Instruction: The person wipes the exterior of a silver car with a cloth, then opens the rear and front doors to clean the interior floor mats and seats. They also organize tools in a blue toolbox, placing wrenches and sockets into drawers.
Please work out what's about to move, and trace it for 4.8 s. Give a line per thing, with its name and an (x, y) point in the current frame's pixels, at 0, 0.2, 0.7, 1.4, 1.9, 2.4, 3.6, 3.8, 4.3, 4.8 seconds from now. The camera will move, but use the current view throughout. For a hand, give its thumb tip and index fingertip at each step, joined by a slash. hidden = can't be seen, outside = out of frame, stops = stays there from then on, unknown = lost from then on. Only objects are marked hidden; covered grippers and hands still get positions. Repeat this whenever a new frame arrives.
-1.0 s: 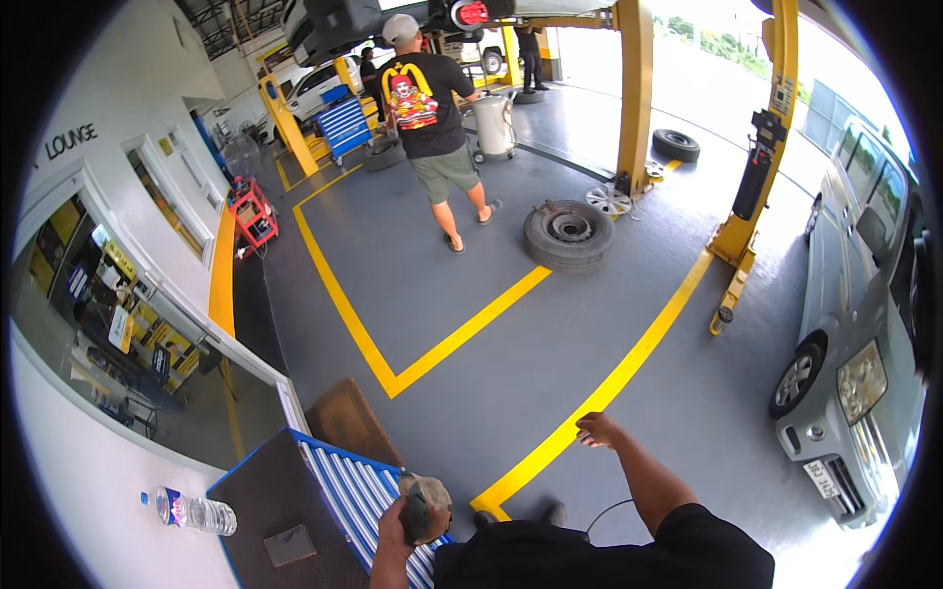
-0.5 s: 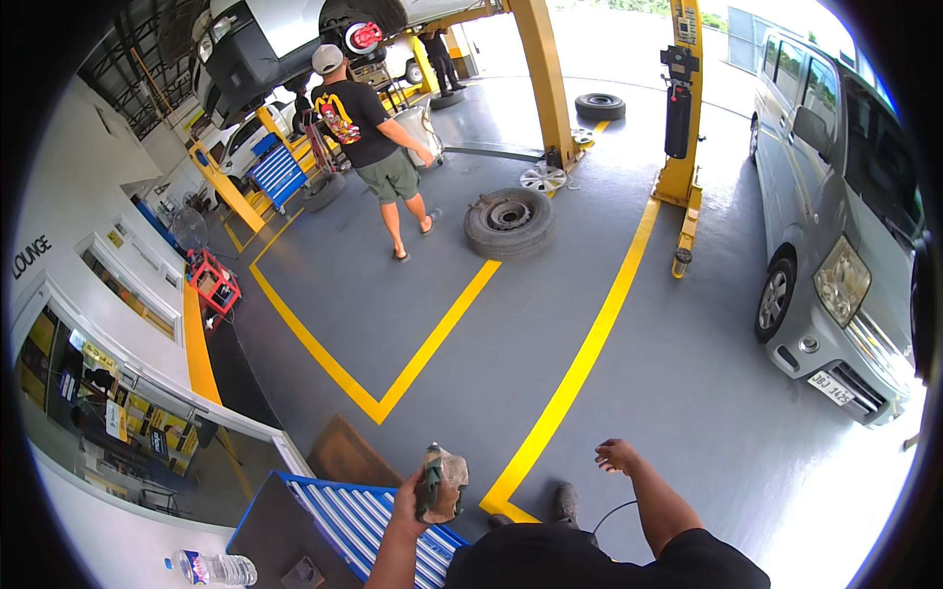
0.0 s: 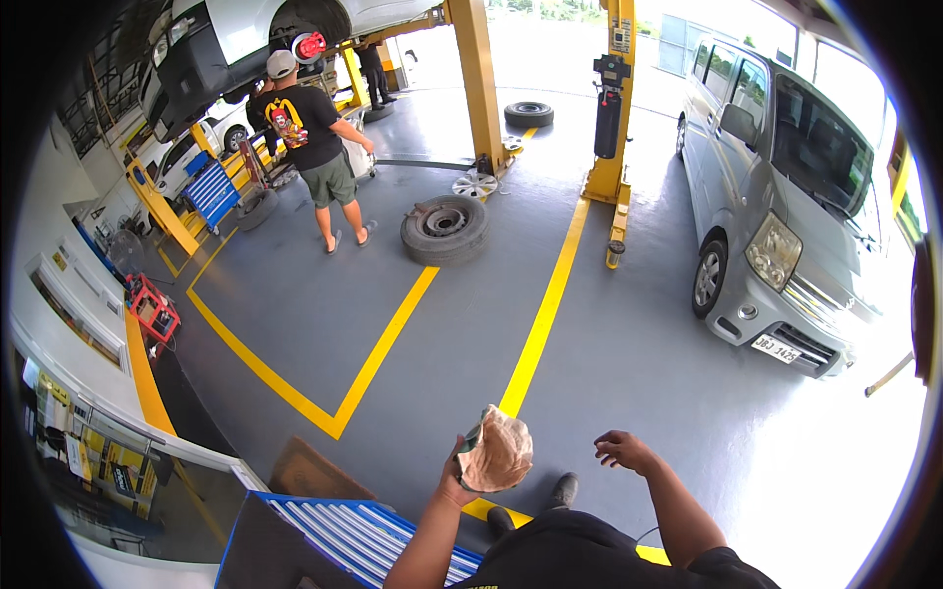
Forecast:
beige and green cloth: (495, 451) (545, 445) (731, 425) (834, 406) (873, 433) (906, 406) (887, 287) (879, 269) (857, 239) (836, 219)
left hand: (463, 438)/(490, 431) (527, 426)/(553, 422) (724, 397)/(741, 407) (837, 389)/(837, 402) (877, 420)/(875, 433) (879, 382)/(874, 396) (884, 288)/(880, 285) (878, 266)/(876, 266) (853, 230)/(852, 232) (834, 218)/(833, 215)
right hand: (599, 444)/(597, 445) (619, 445)/(614, 443) (763, 439)/(751, 439) (841, 429)/(832, 432) (876, 439)/(868, 440) unknown

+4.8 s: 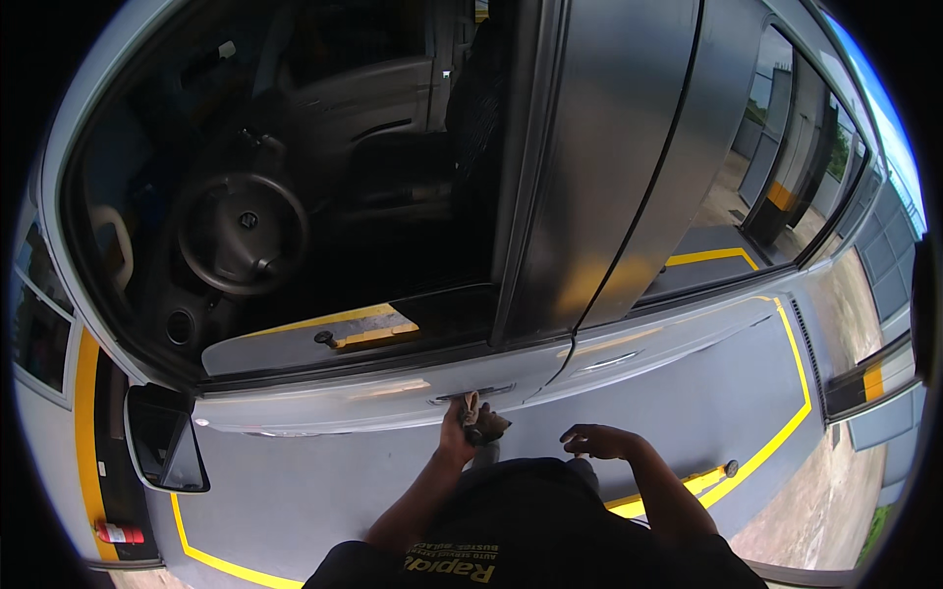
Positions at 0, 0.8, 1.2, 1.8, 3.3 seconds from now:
beige and green cloth: (482, 420) outside outside hidden hidden
silver van driver's door: (354, 368) (358, 543) (293, 555) (258, 512) (265, 498)
left hand: (459, 396)/(473, 394) outside outside (401, 542)/(411, 536) (377, 549)/(359, 565)
right hand: (565, 447)/(562, 441) (560, 460)/(546, 458) (426, 467)/(425, 467) (327, 306)/(330, 309) (258, 238)/(250, 237)

